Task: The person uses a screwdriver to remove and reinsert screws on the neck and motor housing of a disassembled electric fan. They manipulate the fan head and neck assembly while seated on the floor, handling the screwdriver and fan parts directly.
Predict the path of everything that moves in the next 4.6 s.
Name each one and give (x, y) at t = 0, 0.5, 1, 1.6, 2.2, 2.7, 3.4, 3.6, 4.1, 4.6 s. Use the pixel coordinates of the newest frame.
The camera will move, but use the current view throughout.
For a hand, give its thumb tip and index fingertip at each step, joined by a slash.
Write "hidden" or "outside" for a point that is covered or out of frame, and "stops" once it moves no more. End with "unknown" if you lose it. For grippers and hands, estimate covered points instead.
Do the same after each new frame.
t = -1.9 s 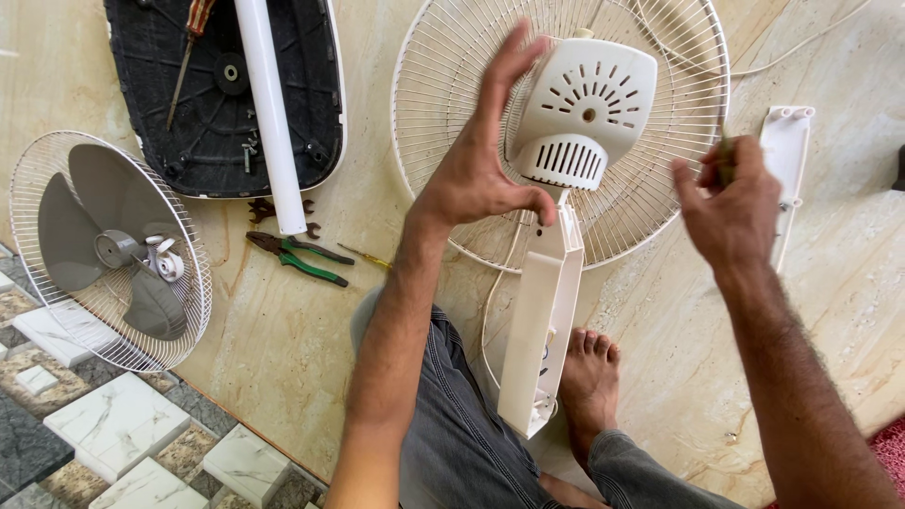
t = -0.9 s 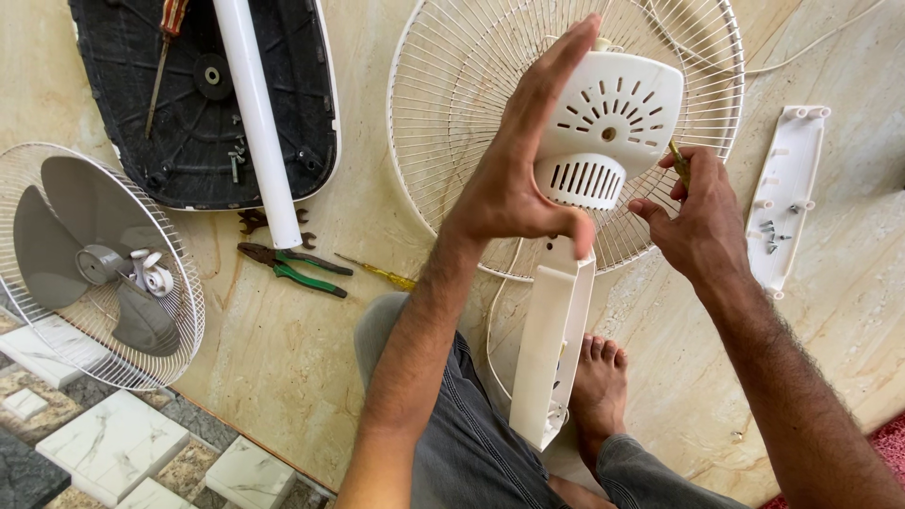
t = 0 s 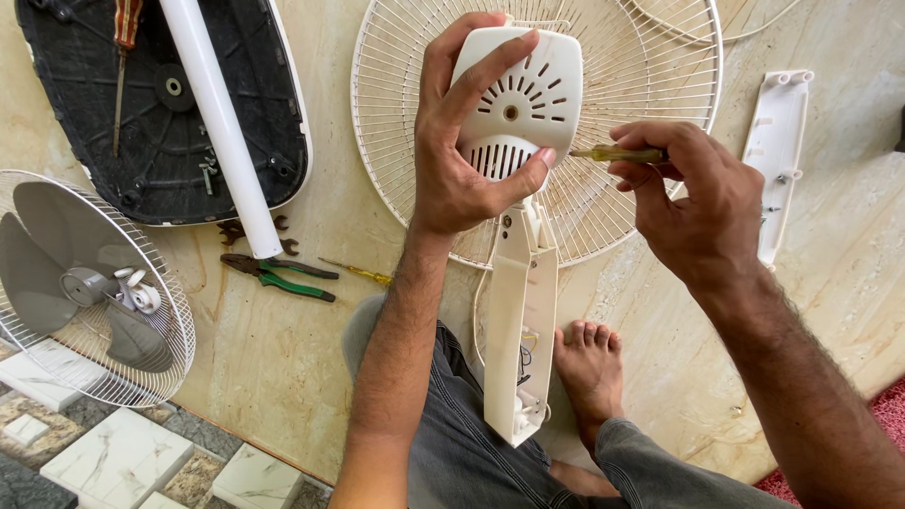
screwdriver with translucent olive-yellow handle: (618, 154) (589, 152) (576, 166) (580, 156) (579, 173) (572, 175) (602, 161) (607, 174) stops
left hand: (543, 156)/(526, 64) (545, 153)/(522, 64) (543, 158)/(524, 75) (544, 155)/(516, 74) (545, 156)/(522, 78) (541, 157)/(506, 78) (537, 150)/(509, 80) (537, 154)/(512, 84) (537, 149)/(515, 82) (533, 148)/(509, 79)
right hand: (624, 152)/(631, 139) (576, 159)/(591, 141) (570, 175)/(578, 162) (591, 171)/(604, 173) (600, 185)/(589, 176) (600, 183)/(589, 178) (615, 143)/(615, 158) (628, 159)/(617, 182) (637, 161)/(614, 178) (630, 164)/(609, 187)

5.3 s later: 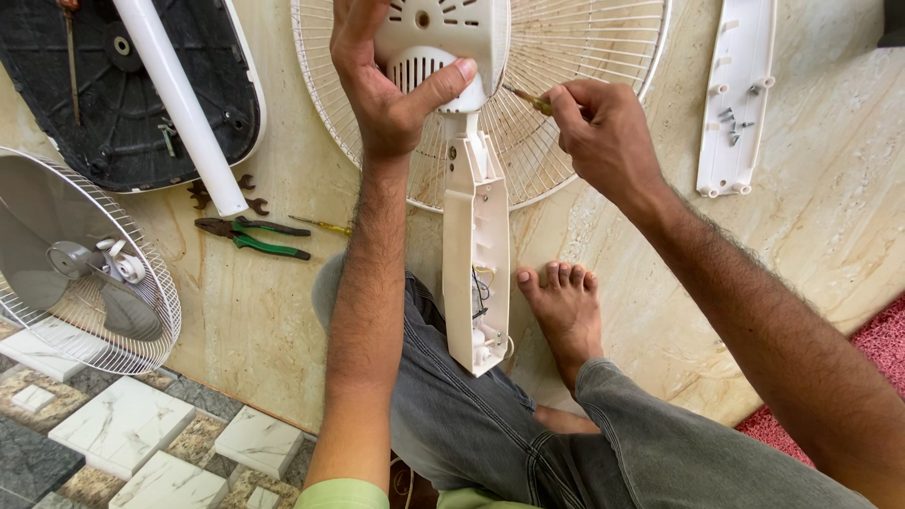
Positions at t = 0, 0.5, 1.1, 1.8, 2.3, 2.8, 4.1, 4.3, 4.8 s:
screwdriver with translucent olive-yellow handle: (542, 105) (539, 107) (551, 110) (531, 78) (523, 31) (531, 12) (485, 118) (478, 133) (477, 131)
left hand: (461, 69)/outside (456, 73)/outside (464, 73)/outside (467, 71)/(427, 5) (464, 74)/(427, 10) (465, 72)/outside (462, 72)/(422, 7) (451, 69)/outside (452, 73)/outside
right hand: (558, 93)/(546, 113) (523, 115)/(537, 106) (533, 115)/(546, 111) (539, 94)/(527, 76) (508, 56)/(509, 25) (531, 42)/(521, 17) (498, 119)/(508, 108) (470, 164)/(479, 150) (462, 154)/(482, 140)

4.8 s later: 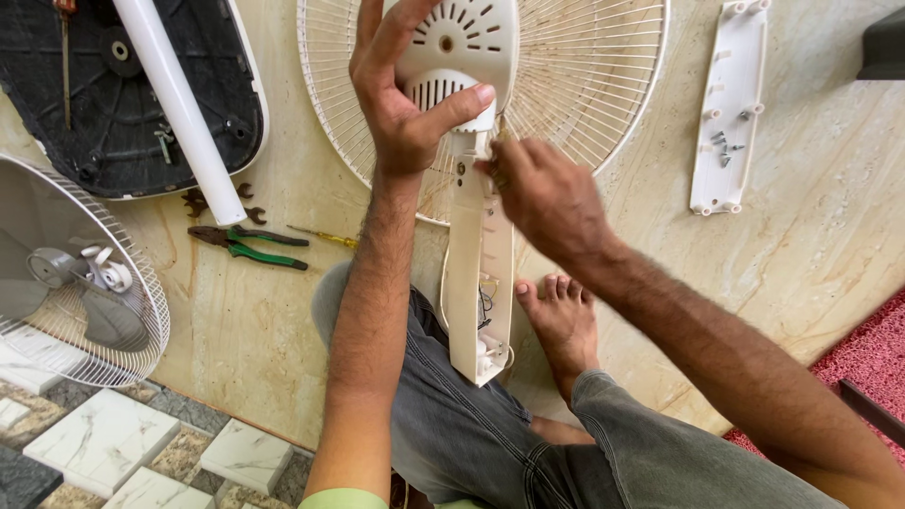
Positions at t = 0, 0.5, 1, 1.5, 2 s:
screwdriver with translucent olive-yellow handle: (495, 146) (543, 60) (527, 144) (495, 165) (557, 127)
left hand: (479, 90)/outside (490, 91)/(459, 25) (485, 93)/(444, 14) (485, 94)/(444, 9) (493, 98)/(450, 17)
right hand: (479, 167)/(499, 154) (539, 36)/(537, 55) (506, 143)/(516, 131) (493, 182)/(492, 145) (536, 107)/(536, 118)

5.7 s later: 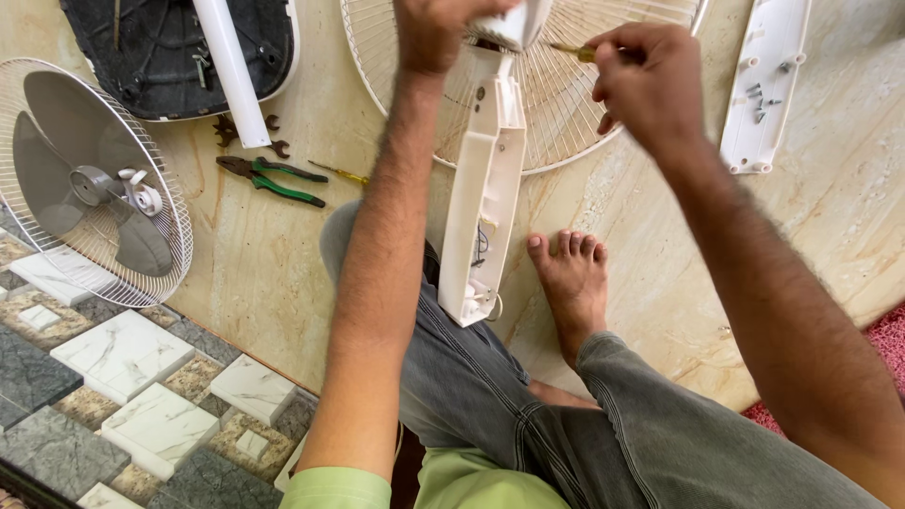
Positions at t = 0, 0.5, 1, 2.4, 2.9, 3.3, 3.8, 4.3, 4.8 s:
screwdriver with translucent olive-yellow handle: (584, 52) (622, 10) (621, 10) outside (609, 25) (639, 3) (652, 6) (684, 13) (657, 51)
right hand: (607, 47)/(590, 47) (620, 15)/(616, 15) (613, 2)/(610, 1) (586, 13)/(593, 17) (578, 32)/(590, 26) (615, 0)/(613, 6) outside outside/(674, 6) (666, 14)/(646, 42)

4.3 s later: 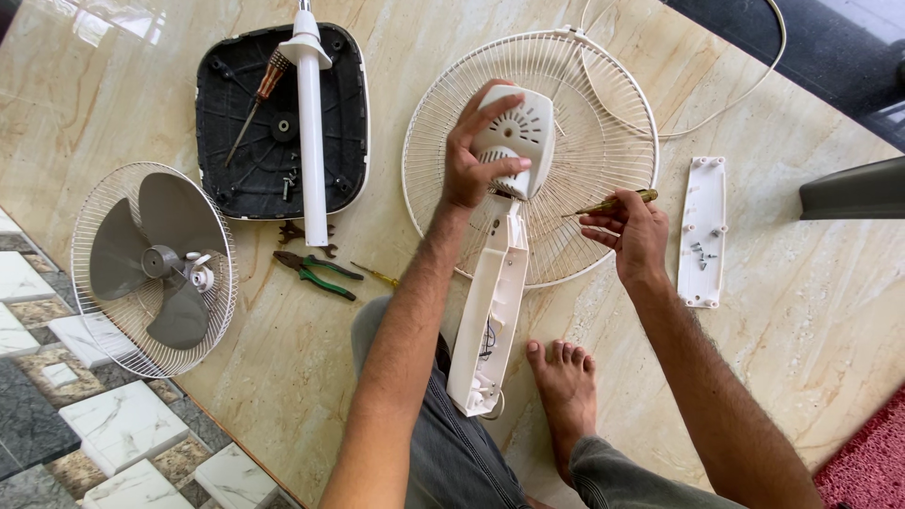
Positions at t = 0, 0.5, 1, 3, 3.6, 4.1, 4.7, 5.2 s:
white fan head with motor housing, neck and wire guard: (509, 150) (515, 152) (529, 153) (535, 147) (531, 148) (525, 149) (533, 136) (531, 140)
screwdriver with translucent olive-yellow handle: (614, 205) (600, 222) (612, 220) hidden (531, 84) (524, 85) (508, 126) (498, 211)
left hand: (522, 164)/(520, 101) (530, 156)/(489, 83) (466, 190)/(460, 167) (510, 233)/(498, 198) (488, 223)/(473, 195) (496, 230)/(481, 194) (489, 187)/(462, 147) (517, 196)/(453, 124)
right hand: (622, 191)/(607, 201) (602, 202)/(593, 216) (604, 194)/(599, 215) unknown

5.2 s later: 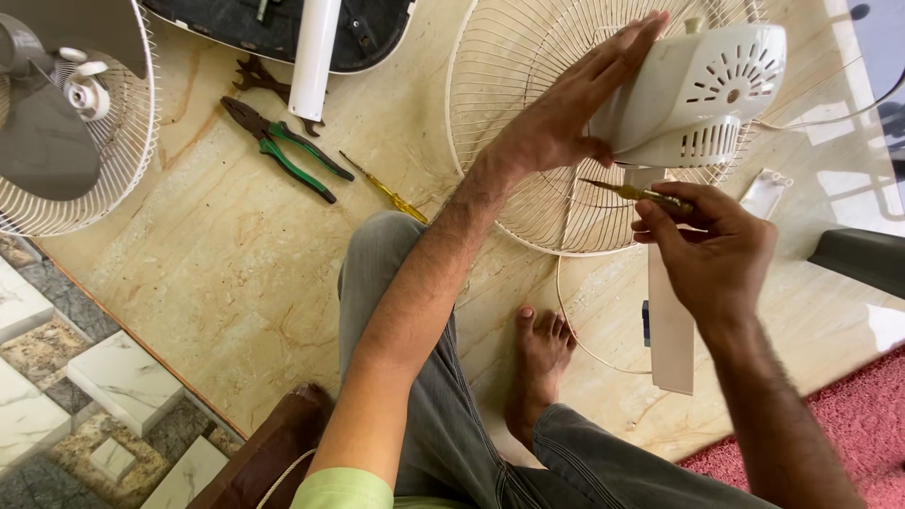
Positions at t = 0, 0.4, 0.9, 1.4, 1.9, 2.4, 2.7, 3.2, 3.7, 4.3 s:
screwdriver with translucent olive-yellow handle: (639, 195) (635, 180) (627, 178) (631, 175) (630, 186) (634, 185) (637, 176) (641, 177) (646, 188) (634, 183)
left hand: (617, 161)/(648, 31) (616, 133)/(650, 42) (621, 122)/(652, 43) (623, 119)/(648, 46) (622, 136)/(647, 42) (619, 125)/(635, 48) (615, 114)/(632, 54) (608, 124)/(632, 63) (613, 124)/(631, 62) (605, 115)/(634, 60)
right hand: (646, 204)/(656, 186) (642, 183)/(645, 182) (635, 187)/(642, 178) (644, 176)/(637, 176) (631, 191)/(635, 182) (632, 190)/(638, 181) (641, 184)/(645, 172) (644, 185)/(645, 174) (637, 195)/(639, 181) (632, 188)/(634, 181)

